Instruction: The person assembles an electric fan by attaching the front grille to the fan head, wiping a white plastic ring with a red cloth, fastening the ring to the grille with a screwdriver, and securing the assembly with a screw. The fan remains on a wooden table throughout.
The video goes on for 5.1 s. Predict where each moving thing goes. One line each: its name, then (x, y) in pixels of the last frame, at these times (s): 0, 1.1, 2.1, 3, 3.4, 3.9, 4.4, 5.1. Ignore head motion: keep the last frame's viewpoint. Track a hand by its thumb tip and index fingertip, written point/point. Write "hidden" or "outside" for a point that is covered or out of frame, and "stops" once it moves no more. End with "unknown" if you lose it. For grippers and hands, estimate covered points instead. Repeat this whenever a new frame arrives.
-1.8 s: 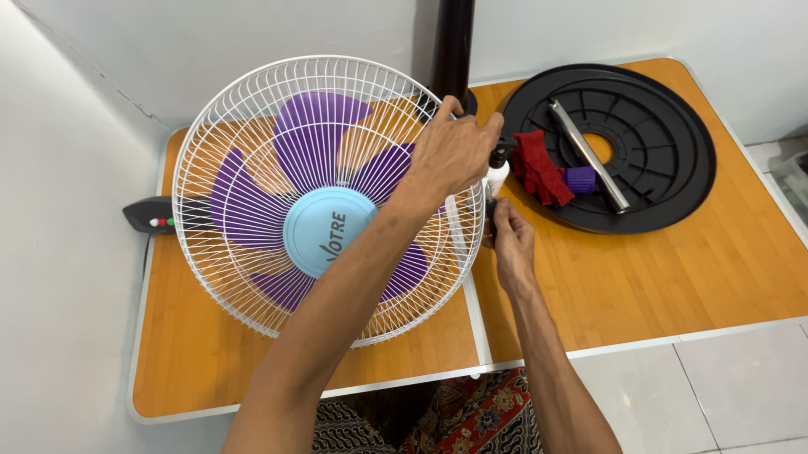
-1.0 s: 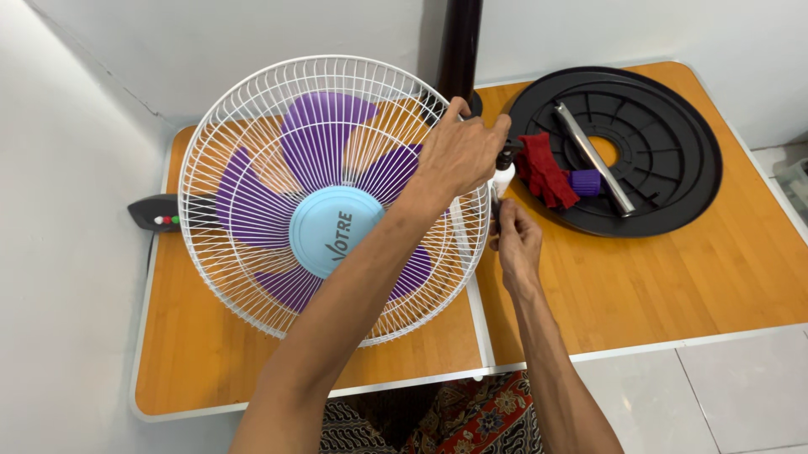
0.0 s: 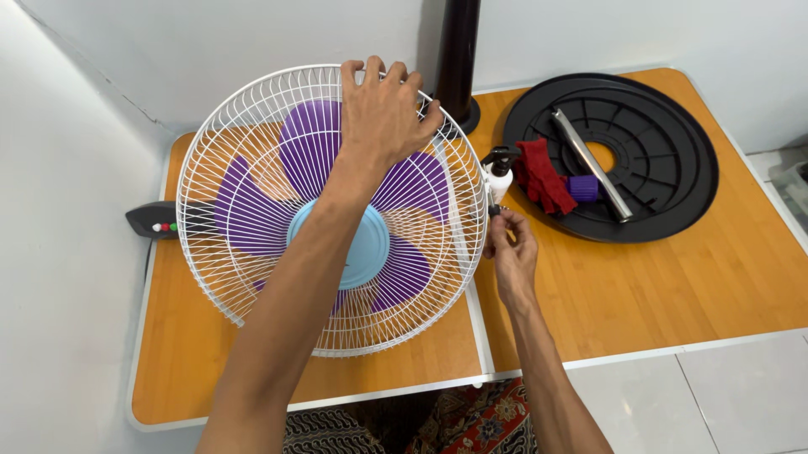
black-handled screwdriver: (494, 214) (493, 219) (493, 216) (493, 215) (492, 217) (502, 221) (505, 255) hidden
left hand: (435, 103)/(411, 88) (432, 103)/(409, 89) (433, 102)/(410, 87) (432, 101)/(411, 89) (431, 102)/(409, 89) (432, 100)/(409, 87) (351, 135)/(326, 98) (218, 268)/(191, 244)
right hand: (499, 217)/(494, 216) (503, 208)/(486, 219) (499, 208)/(486, 216) (500, 208)/(489, 216) (502, 206)/(487, 217) (497, 221)/(495, 219) (505, 252)/(513, 238) (443, 217)/(491, 177)

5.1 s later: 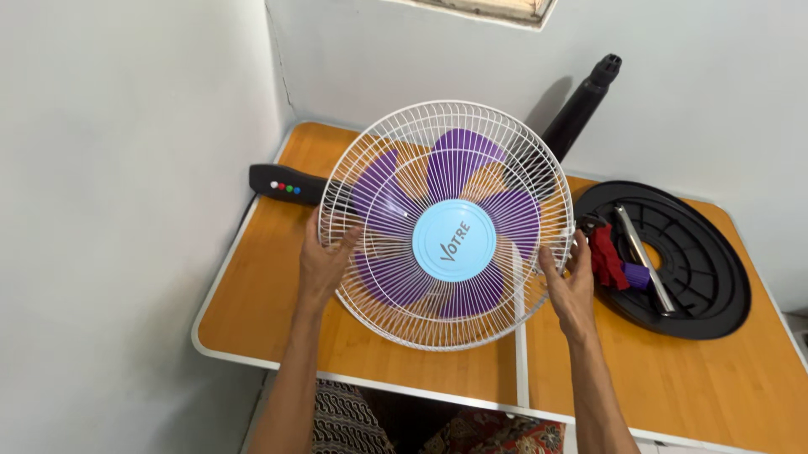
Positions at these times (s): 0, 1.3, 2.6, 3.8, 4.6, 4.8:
white wire fan grille with blue center cap: (454, 240) (458, 243) (434, 240) (437, 242) (449, 242) (460, 241)
black-handled screwdriver: hidden (604, 281) (623, 262) (630, 260) (611, 307) (609, 311)
left hand: (359, 227)/(327, 204) (527, 247)/(529, 221) (572, 214)/(560, 216) (579, 219)/(566, 215) (575, 220)/(582, 200) (517, 245)/(533, 201)
right hand: (540, 251)/(579, 234) (581, 301)/(588, 283) (575, 270)/(562, 266) (573, 271)/(568, 264) (562, 313)/(569, 307) (563, 310)/(569, 303)

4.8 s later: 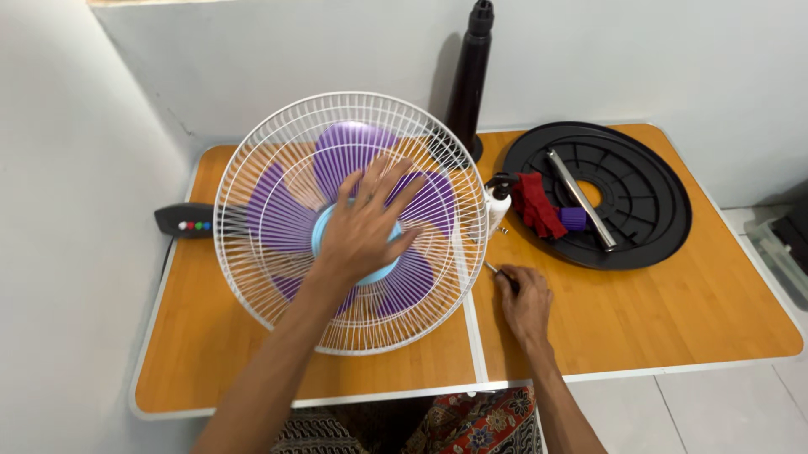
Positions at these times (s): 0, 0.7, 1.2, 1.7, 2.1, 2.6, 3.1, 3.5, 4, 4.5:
black-handled screwdriver: (506, 279) (448, 309) stops
left hand: (419, 229)/(419, 181) (297, 224)/(276, 182) (283, 231)/(270, 202) (279, 250)/(261, 225) (277, 220)/(265, 193) (304, 149)/(305, 126) (265, 179)/(262, 155) (248, 231)/(237, 205) (275, 300)/(253, 274) (283, 162)/(284, 140)
right hand: (499, 275)/(505, 266) (431, 250)/(481, 214) (438, 242)/(487, 202) (436, 225)/(476, 174) (464, 249)/(492, 224) (457, 283)/(480, 267) (472, 240)/(489, 219) (466, 192)/(472, 162) (425, 128)/(411, 95) (462, 241)/(490, 220)

